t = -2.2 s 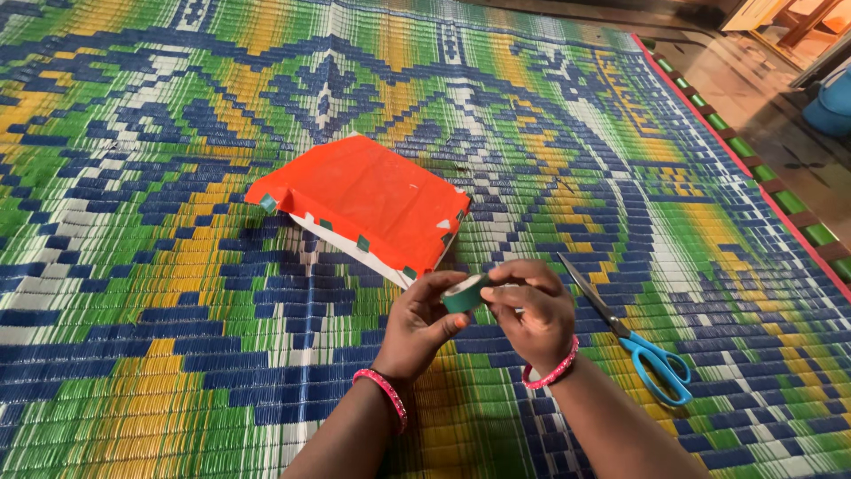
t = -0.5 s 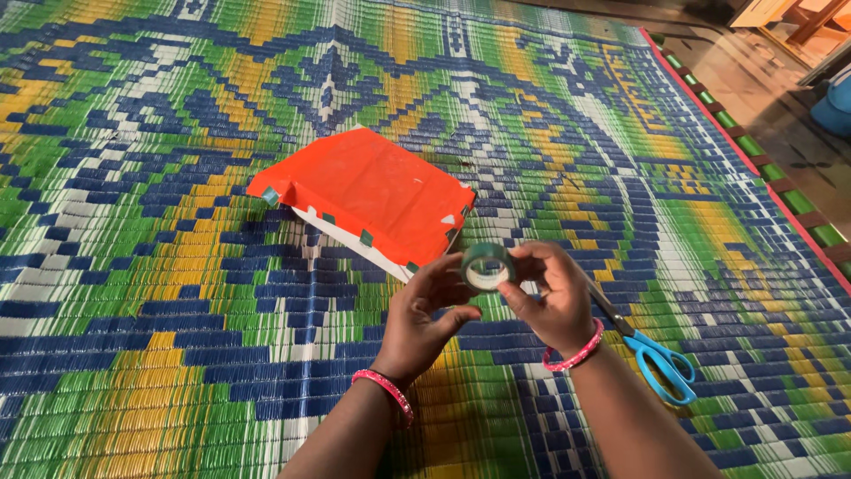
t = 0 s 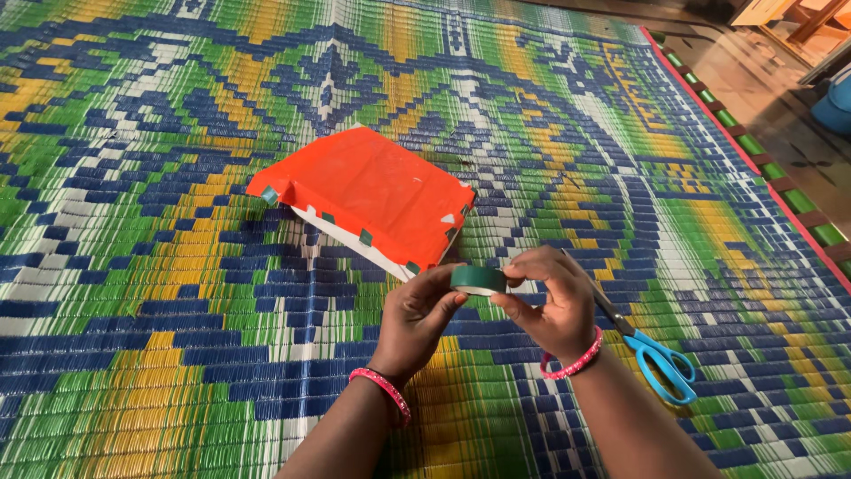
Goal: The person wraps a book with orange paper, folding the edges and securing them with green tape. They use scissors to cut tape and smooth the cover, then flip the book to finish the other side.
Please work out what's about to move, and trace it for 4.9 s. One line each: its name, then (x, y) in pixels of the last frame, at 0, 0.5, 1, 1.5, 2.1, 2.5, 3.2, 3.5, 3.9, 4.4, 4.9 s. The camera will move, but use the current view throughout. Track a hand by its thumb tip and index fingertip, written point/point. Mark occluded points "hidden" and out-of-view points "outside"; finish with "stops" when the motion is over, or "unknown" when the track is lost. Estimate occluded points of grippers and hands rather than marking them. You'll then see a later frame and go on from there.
green tape roll: (479, 281) (483, 288) (477, 289) (471, 287) (492, 282) (468, 282) (469, 292) (466, 291) (466, 294) stops
left hand: (464, 295)/(463, 265) (482, 321)/(468, 255) (486, 325)/(468, 267) (474, 311)/(461, 283) (467, 301)/(457, 271) (466, 293)/(448, 259) (482, 324)/(464, 255) (483, 322)/(465, 255) (488, 327)/(468, 259) (488, 328)/(468, 264) (495, 335)/(470, 270)
right hand: (491, 296)/(510, 271) (484, 296)/(492, 267) (490, 302)/(483, 262) (493, 299)/(481, 261) (524, 254)/(481, 261) (491, 285)/(494, 281) (502, 285)/(494, 263) (486, 297)/(484, 272) (493, 294)/(489, 276) (494, 292)/(490, 279) (496, 295)/(490, 283)

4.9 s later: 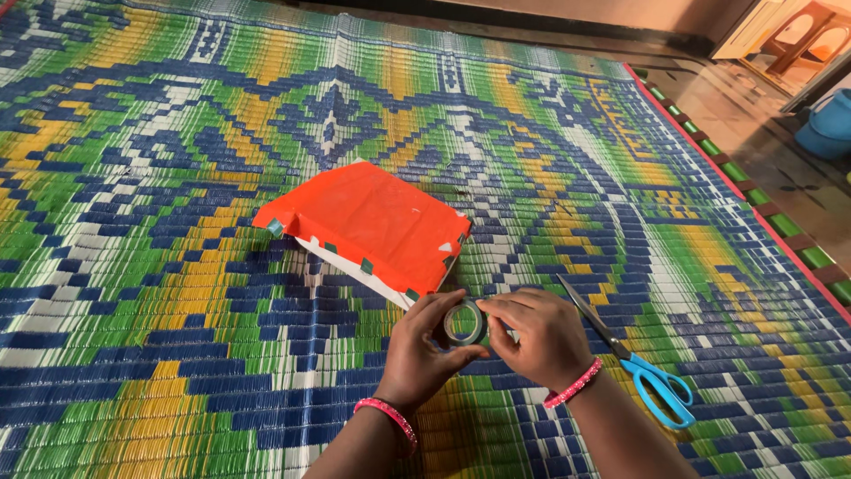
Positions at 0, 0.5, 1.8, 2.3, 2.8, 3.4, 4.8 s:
green tape roll: (463, 322) (461, 321) (462, 320) (462, 322) (460, 319) (462, 323) (483, 349)
left hand: (490, 355)/(464, 292) (488, 354)/(463, 292) (484, 350)/(463, 293) (487, 353)/(463, 295) (485, 349)/(459, 292) (479, 344)/(465, 299) (493, 375)/(489, 313)
right hand: (489, 316)/(483, 304) (486, 310)/(484, 305) (488, 312)/(484, 305) (487, 313)/(484, 305) (483, 319)/(485, 307) (488, 312)/(494, 315) (507, 291)/(511, 289)

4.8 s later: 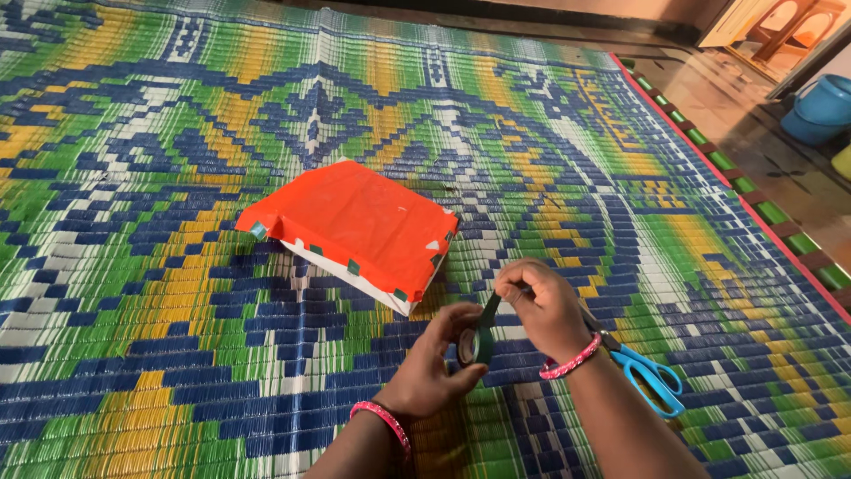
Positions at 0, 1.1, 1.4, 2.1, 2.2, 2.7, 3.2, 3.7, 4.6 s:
green tape roll: (475, 346) (465, 356) (451, 352) (457, 339) (457, 339) (461, 345) (463, 355) (466, 373) (467, 386)
blue-handled scissors: (618, 351) (618, 352) (617, 349) (593, 366) (589, 370) (595, 370) (593, 371) (594, 376) (583, 383)
left hand: (485, 371)/(480, 310) (480, 364)/(487, 322) (476, 355)/(481, 312) (463, 352)/(467, 309) (463, 351)/(466, 308) (466, 356)/(470, 316) (471, 363)/(458, 294) (476, 371)/(476, 306) (479, 383)/(488, 316)
right hand: (498, 287)/(501, 285) (633, 372)/(623, 338) (640, 381)/(632, 347) (610, 374)/(588, 366) (607, 381)/(584, 372) (612, 375)/(594, 376) (609, 382)/(589, 375) (614, 387)/(590, 379) (602, 394)/(577, 385)

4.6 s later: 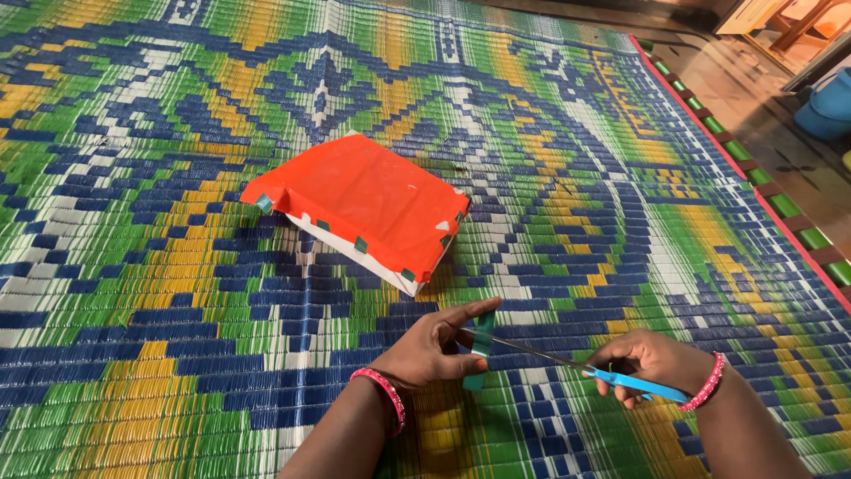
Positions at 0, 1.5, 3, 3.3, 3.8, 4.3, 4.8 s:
blue-handled scissors: (589, 371) hidden (632, 384) stops
book wrapped in orange paper: (362, 205) (362, 205) (365, 210) (387, 207) (419, 223) (412, 230) (407, 229)
cut piece of green tape: hidden (455, 316) (472, 227) (499, 215) (551, 205) (544, 216) (534, 219)
left hand: (487, 367)/(498, 300) (404, 303)/(464, 300) (354, 273)/(317, 248) (367, 263)/(341, 235) (436, 272)/(377, 213) (450, 284)/(403, 229) (433, 283)/(397, 229)
right hand: (607, 382)/(582, 373) (475, 326)/(454, 296) (451, 268)/(485, 231) (464, 248)/(502, 220) (527, 235)/(557, 212) (525, 239)/(543, 213) (510, 242)/(535, 220)

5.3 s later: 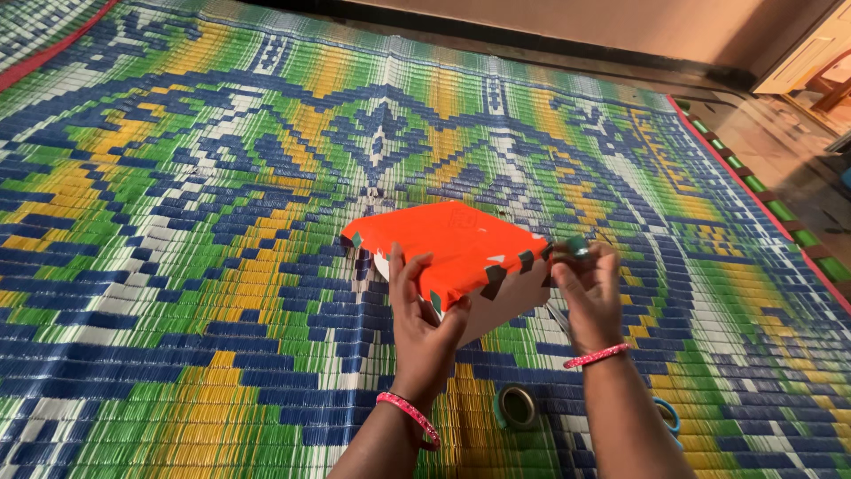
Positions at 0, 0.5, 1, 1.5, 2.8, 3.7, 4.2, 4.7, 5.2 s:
left hand: (462, 301)/(434, 258) (468, 313)/(441, 265) (471, 314)/(445, 269) (484, 331)/(449, 269) (482, 329)/(456, 269) stops
right hand: (559, 265)/(582, 247) (531, 373)/(541, 353) (513, 347)/(522, 331) (507, 344)/(520, 335) (494, 337)/(505, 331) (513, 341)/(522, 332) (503, 342)/(518, 332) (492, 337)/(506, 330) (491, 335)/(504, 330)

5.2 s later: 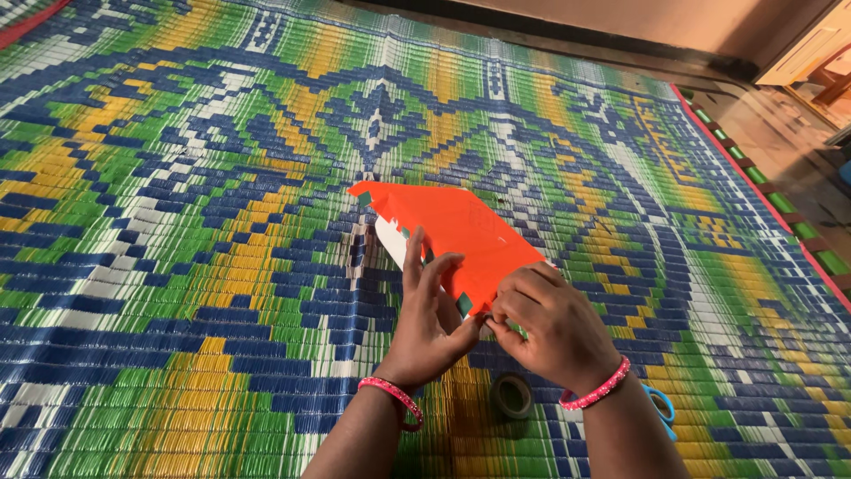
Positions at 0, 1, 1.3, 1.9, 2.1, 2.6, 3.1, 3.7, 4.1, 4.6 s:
book wrapped in orange paper: (455, 243) (456, 244) (455, 243) (460, 245) (458, 246) (469, 247) (468, 248) (469, 245) (476, 240) (454, 247)
cut piece of green tape: hidden hidden hidden hidden hidden hidden (449, 297) (426, 293) (434, 302) hidden
left hand: (483, 320)/(462, 256) (481, 325)/(460, 258) (478, 324)/(462, 260) (467, 334)/(462, 271) (464, 331)/(461, 269) (461, 320)/(449, 260) (456, 300)/(424, 241) (464, 292)/(421, 237) (458, 299)/(405, 231) (421, 274)/(387, 239)
right hand: (493, 323)/(507, 318) (487, 324)/(505, 315) (486, 315)/(508, 295) (496, 312)/(495, 295) (492, 319)/(492, 286) (480, 302)/(477, 280) (537, 275)/(526, 244) (551, 255)/(520, 232) (546, 270)/(527, 229) (532, 281)/(529, 225)

